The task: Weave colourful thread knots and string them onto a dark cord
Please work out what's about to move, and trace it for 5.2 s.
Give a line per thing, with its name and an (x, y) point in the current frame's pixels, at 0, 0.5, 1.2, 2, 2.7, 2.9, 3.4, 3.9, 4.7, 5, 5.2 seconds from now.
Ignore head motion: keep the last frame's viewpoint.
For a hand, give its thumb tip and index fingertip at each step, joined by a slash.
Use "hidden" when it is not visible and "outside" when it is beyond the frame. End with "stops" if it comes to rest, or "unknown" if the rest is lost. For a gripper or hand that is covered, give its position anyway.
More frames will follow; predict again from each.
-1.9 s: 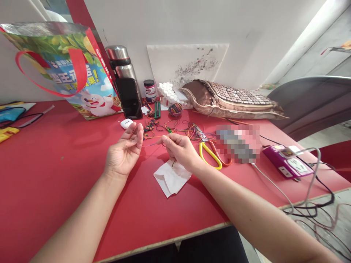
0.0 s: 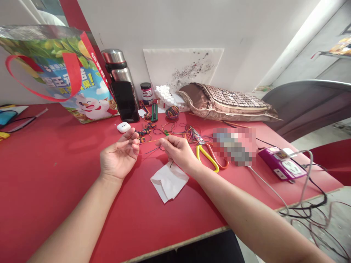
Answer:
multicoloured thread strand: (150, 142) (152, 144) (154, 144) (154, 151) (159, 147) (160, 148) (158, 155) (160, 150) (152, 155) stops
left hand: (128, 142)/(132, 125) (134, 141)/(141, 129) (132, 142)/(139, 126) (127, 142)/(134, 125) (139, 146)/(136, 130) (142, 153)/(142, 131) (145, 155)/(148, 136) (144, 157)/(145, 147) (152, 152)/(156, 137) (162, 155)/(159, 141) (158, 156)/(159, 141)
right hand: (158, 137)/(156, 146) (160, 134)/(157, 144) (163, 131)/(162, 138) (166, 132)/(165, 138) (172, 131)/(170, 130) (174, 132)/(168, 126) (158, 146)/(161, 151) (169, 138)/(170, 143) (154, 154)/(152, 157) (155, 151)/(153, 153) (155, 151)/(152, 154)

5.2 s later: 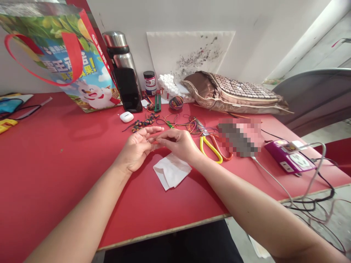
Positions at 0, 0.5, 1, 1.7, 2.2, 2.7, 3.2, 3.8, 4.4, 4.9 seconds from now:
multicoloured thread strand: (155, 142) (155, 144) (160, 143) (161, 138) (156, 148) (148, 153) (161, 143) (158, 134) (159, 133) (156, 135)
left hand: (160, 145)/(161, 130) (150, 143)/(152, 126) (152, 140)/(155, 124) (161, 143)/(159, 126) (144, 136)/(143, 115) (135, 136)/(135, 115) (165, 146)/(170, 142) (142, 124)/(151, 124) (145, 126)/(151, 123) (146, 125)/(150, 120)
right hand: (157, 140)/(154, 143) (156, 140)/(155, 144) (161, 138)/(162, 143) (160, 135)/(156, 136) (159, 143)/(157, 148) (151, 159)/(150, 160) (157, 139)/(155, 139) (158, 133)/(161, 137) (158, 133)/(164, 137) (156, 136)/(160, 140)

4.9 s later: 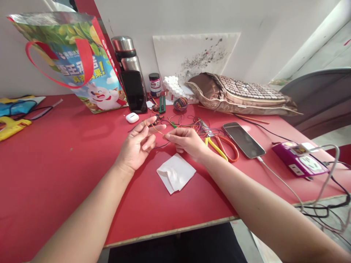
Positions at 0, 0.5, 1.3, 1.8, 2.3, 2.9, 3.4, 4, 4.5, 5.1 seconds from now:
multicoloured thread strand: (161, 134) (152, 144) (152, 148) (161, 134) (162, 134) (167, 137) (156, 145) (151, 150) (155, 144) (150, 149)
left hand: (152, 125)/(156, 120) (139, 125)/(143, 111) (140, 126)/(142, 117) (148, 124)/(150, 118) (152, 127)/(154, 128) (167, 134)/(167, 141) (160, 133)/(156, 131) (146, 134)/(141, 128) (151, 134)/(145, 131) (155, 134)/(150, 130)
right hand: (162, 135)/(165, 140) (150, 155)/(153, 148) (163, 133)/(159, 124) (162, 134)/(164, 144) (162, 134)/(170, 141) (170, 130)/(171, 137) (160, 144)/(161, 152) (155, 152)/(162, 160) (164, 133)/(167, 143) (155, 147)/(164, 156)

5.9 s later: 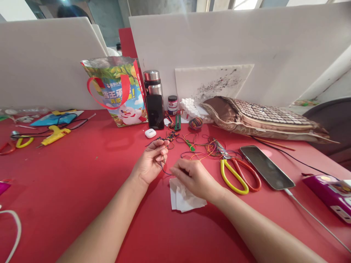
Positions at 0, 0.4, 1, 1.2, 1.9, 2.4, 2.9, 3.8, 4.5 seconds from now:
multicoloured thread strand: (165, 170) (168, 168) (175, 166) (174, 166) (176, 171) (173, 171) (175, 171) (194, 170) (189, 161)
green-handled crochet hook: (190, 146) (190, 146) (190, 146) (190, 146) (191, 144) (201, 144) (213, 143) (185, 152) (185, 133)
left hand: (166, 148)/(161, 143) (176, 151)/(171, 149) (181, 152)/(183, 149) (181, 150)/(184, 146) (169, 149)/(169, 144) (165, 148)/(165, 143) (145, 141)/(145, 128) (185, 171)/(186, 176) (187, 171)/(187, 178)
right hand: (171, 168)/(181, 177) (170, 164)/(181, 173) (178, 167)/(191, 177) (178, 169)/(191, 177) (193, 147)/(189, 145) (184, 145)/(183, 143) (210, 132)/(214, 139) (179, 145)/(179, 145) (180, 134)/(180, 133)

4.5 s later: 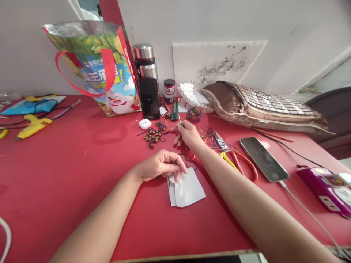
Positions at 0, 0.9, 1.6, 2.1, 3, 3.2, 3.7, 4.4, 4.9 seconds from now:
multicoloured thread strand: (186, 158) (191, 164) (185, 157) (182, 157) (181, 160) stops
green-handled crochet hook: (182, 126) (205, 140) (205, 147) (206, 149) (200, 152) (200, 151) (201, 153) (198, 157) (201, 156)
left hand: (185, 169)/(185, 175) (189, 174)/(188, 178) (167, 147)/(169, 143) (167, 147)/(173, 141) (177, 151)/(178, 149) (179, 149)/(178, 149) (176, 143)/(177, 148) (171, 146)/(177, 146) (172, 155)/(177, 149)
right hand: (176, 126)/(177, 126) (196, 132)/(196, 131) (206, 121)/(197, 143) (197, 137)/(191, 142) (191, 144)/(190, 145) (189, 147)/(188, 144) (190, 148)/(188, 147) (184, 152)/(184, 153) (192, 149)/(190, 149)

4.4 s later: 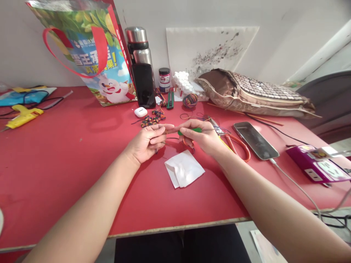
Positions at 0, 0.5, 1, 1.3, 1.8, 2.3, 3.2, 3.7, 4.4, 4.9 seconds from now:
green-handled crochet hook: (191, 131) (194, 129) (191, 129) (190, 130) (190, 130) (191, 128) (190, 127) (195, 128) (197, 131) (202, 136)
left hand: (166, 129)/(172, 127) (167, 136)/(172, 128) (166, 132)/(169, 119) (166, 132)/(165, 123) (164, 136)/(159, 127) (162, 137)/(154, 131) (162, 133)/(153, 126) (161, 137)/(156, 129) (163, 144)/(161, 139) (170, 150)/(167, 147)
right hand: (178, 129)/(178, 133) (185, 125)/(184, 128) (180, 123)/(178, 125) (178, 126)/(176, 125) (180, 125)/(176, 127) (183, 122)/(181, 124) (183, 122)/(179, 121) (186, 126)/(182, 125) (189, 131)/(186, 132) (187, 140)/(188, 141)

